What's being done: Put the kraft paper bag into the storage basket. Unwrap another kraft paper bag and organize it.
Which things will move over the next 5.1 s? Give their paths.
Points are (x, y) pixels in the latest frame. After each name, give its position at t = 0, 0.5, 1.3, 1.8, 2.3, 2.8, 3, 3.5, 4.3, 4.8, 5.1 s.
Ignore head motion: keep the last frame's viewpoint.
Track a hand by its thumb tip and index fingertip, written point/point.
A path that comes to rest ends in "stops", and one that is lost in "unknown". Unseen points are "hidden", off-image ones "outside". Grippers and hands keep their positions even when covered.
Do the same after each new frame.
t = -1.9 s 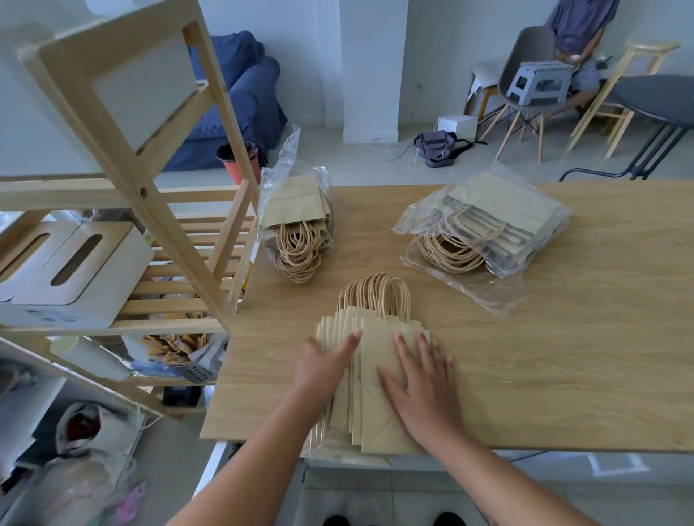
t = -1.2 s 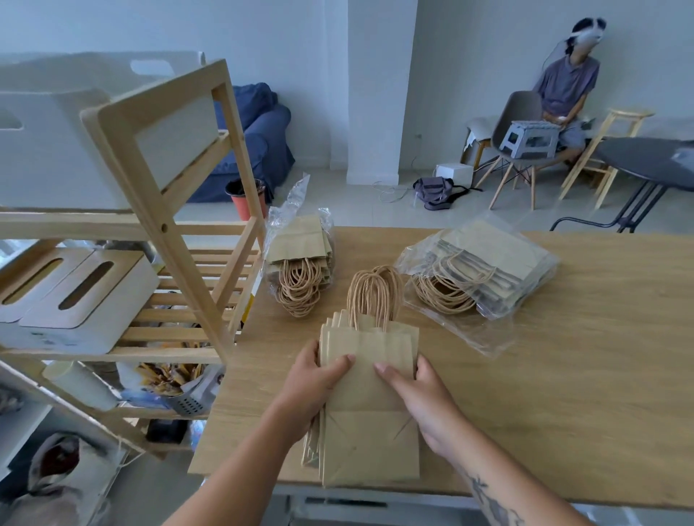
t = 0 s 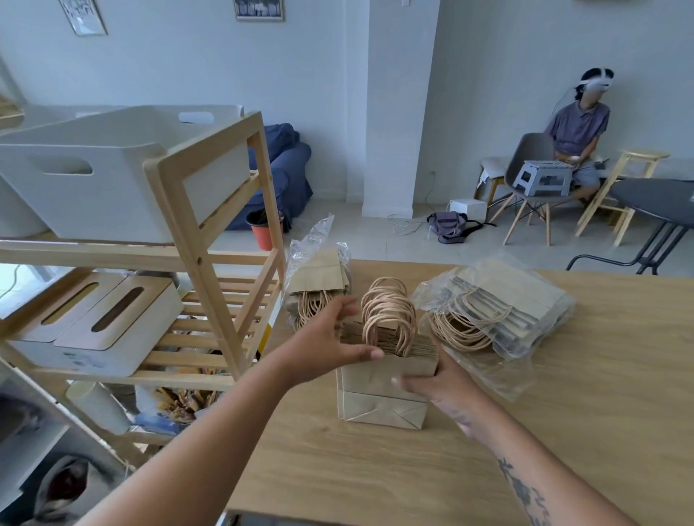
stack of small kraft paper bags: (384, 374) (400, 367) (137, 7) (106, 137) (123, 134) (151, 137) stops
plastic-wrapped pack of large kraft bags: (499, 312) (499, 312) (499, 312) (499, 312) (499, 312) (499, 312) (499, 312) (515, 295) (492, 295) (480, 296) (471, 301)
left hand: (383, 357)/(361, 301) (382, 311)/(388, 290) (71, 10)/outside (95, 167)/(87, 129) (128, 168)/(121, 133) (208, 101)/(200, 91) (303, 134)/(293, 131) (454, 291)/(450, 268) (485, 250)/(484, 253) (490, 229)/(490, 234) (483, 238)/(483, 242)
right hand: (394, 388)/(400, 351) (403, 376)/(405, 352) (185, 71)/(183, 45) (131, 169)/(143, 132) (166, 184)/(154, 114) (247, 128)/(246, 114) (328, 160)/(328, 149) (491, 308)/(490, 283) (503, 345)/(518, 341) (452, 325)/(458, 324) (470, 316)/(483, 314)

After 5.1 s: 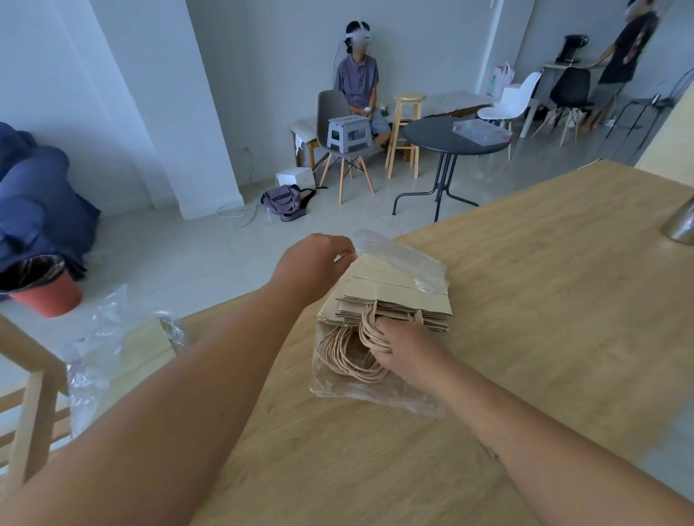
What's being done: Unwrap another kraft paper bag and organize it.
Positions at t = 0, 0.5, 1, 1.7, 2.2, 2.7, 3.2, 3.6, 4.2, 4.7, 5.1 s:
stack of large kraft paper bags: (393, 295) (484, 282) (537, 406) outside outside outside outside outside outside outside outside
plastic-wrapped pack of large kraft bags: (369, 336) (397, 330) (419, 352) stops
left hand: (351, 251)/(351, 254) (365, 292)/(372, 283) (392, 452)/(375, 358) outside/(305, 490) outside outside outside outside outside outside outside
right hand: (372, 349)/(385, 343) (489, 225)/(501, 228) (503, 298)/(509, 300) (298, 470)/(315, 455) outside/(326, 494) outside outside/(414, 479) outside/(418, 478) outside/(422, 471) outside/(382, 508) outside/(353, 500)

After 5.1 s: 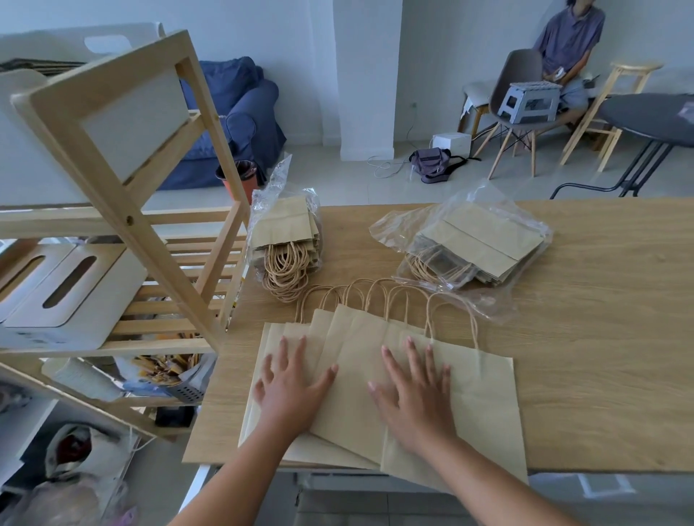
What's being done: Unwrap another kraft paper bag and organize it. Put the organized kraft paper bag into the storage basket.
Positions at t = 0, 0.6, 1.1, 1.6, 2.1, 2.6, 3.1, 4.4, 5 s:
stack of large kraft paper bags: (374, 388) (376, 393) (367, 396) (389, 305) (389, 325) (408, 331) outside outside outside
left hand: (335, 363)/(303, 334) (318, 337)/(264, 344) (356, 351)/(338, 360) (368, 296)/(335, 264) (375, 281)/(331, 201) (363, 246)/(365, 236) outside outside outside
right hand: (372, 382)/(384, 340) (431, 395)/(446, 353) (387, 386)/(417, 345) (415, 307)/(425, 290) (409, 322)/(418, 283) (395, 320)/(397, 302) (353, 42)/(392, 35) outside outside

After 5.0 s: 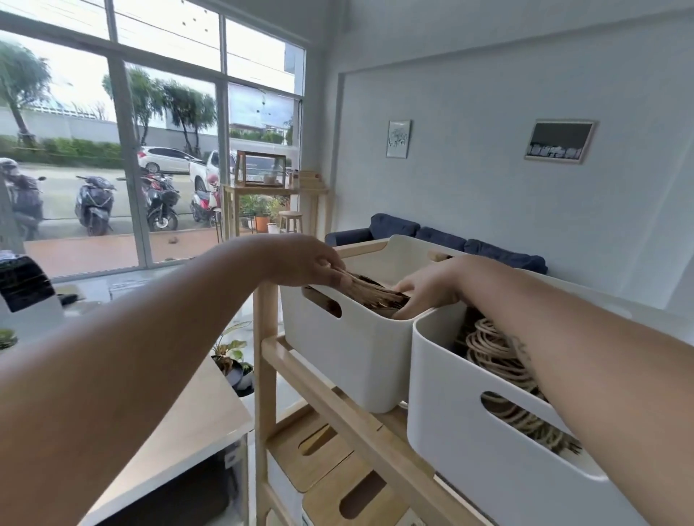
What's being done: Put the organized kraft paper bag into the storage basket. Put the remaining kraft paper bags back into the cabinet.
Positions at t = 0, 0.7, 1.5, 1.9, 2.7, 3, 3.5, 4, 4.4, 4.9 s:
stack of large kraft paper bags: (377, 298) (373, 293) (368, 287) (368, 287) (368, 287) (368, 287) (368, 287) (368, 287) (368, 287) hidden
left hand: (354, 286)/(345, 278) (517, 344)/(511, 338) outside outside outside outside unknown
right hand: (389, 323)/(393, 302) (576, 354)/(552, 320) outside outside outside outside unknown

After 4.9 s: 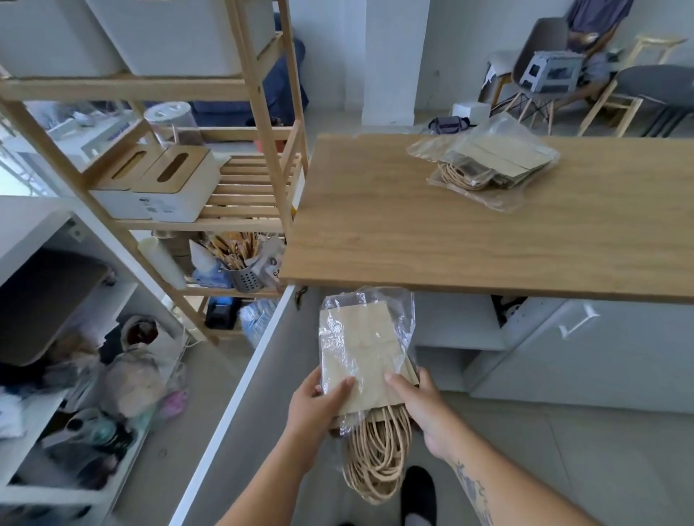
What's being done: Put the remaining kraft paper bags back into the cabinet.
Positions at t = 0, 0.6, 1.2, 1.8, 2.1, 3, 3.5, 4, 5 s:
plastic-wrapped pack of small kraft bags: (367, 363) (369, 346) (346, 302) (341, 289) (341, 302) hidden hidden hidden hidden
plastic-wrapped pack of large kraft bags: (493, 157) (493, 157) (493, 157) (493, 157) (493, 157) (493, 157) (493, 157) (495, 157) (495, 185)
left hand: (354, 383)/(346, 369) (361, 348)/(346, 350) (364, 347)/(340, 310) (342, 331)/(328, 294) (345, 330)/(334, 300) (392, 252)/(385, 217) (450, 186)/(450, 160) (468, 176)/(470, 170) (479, 161)/(455, 161)
right hand: (383, 373)/(398, 368) (380, 344)/(392, 351) (352, 302)/(360, 301) (355, 294)/(355, 287) (359, 305)/(363, 295) (427, 242)/(438, 227) (498, 184)/(502, 177) (492, 185)/(490, 176) (524, 184)/(531, 189)

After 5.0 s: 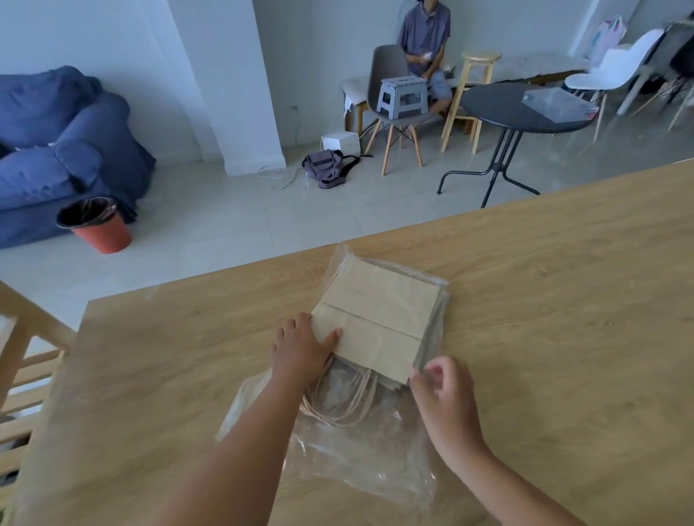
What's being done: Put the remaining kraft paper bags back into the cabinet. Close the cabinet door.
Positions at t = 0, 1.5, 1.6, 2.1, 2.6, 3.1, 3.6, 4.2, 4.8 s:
plastic-wrapped pack of large kraft bags: (374, 331) outside outside outside outside outside outside outside outside
left hand: (339, 326)/(308, 318) outside outside outside outside outside outside outside outside
right hand: (410, 373)/(423, 378) outside outside outside outside outside (349, 520)/outside outside outside

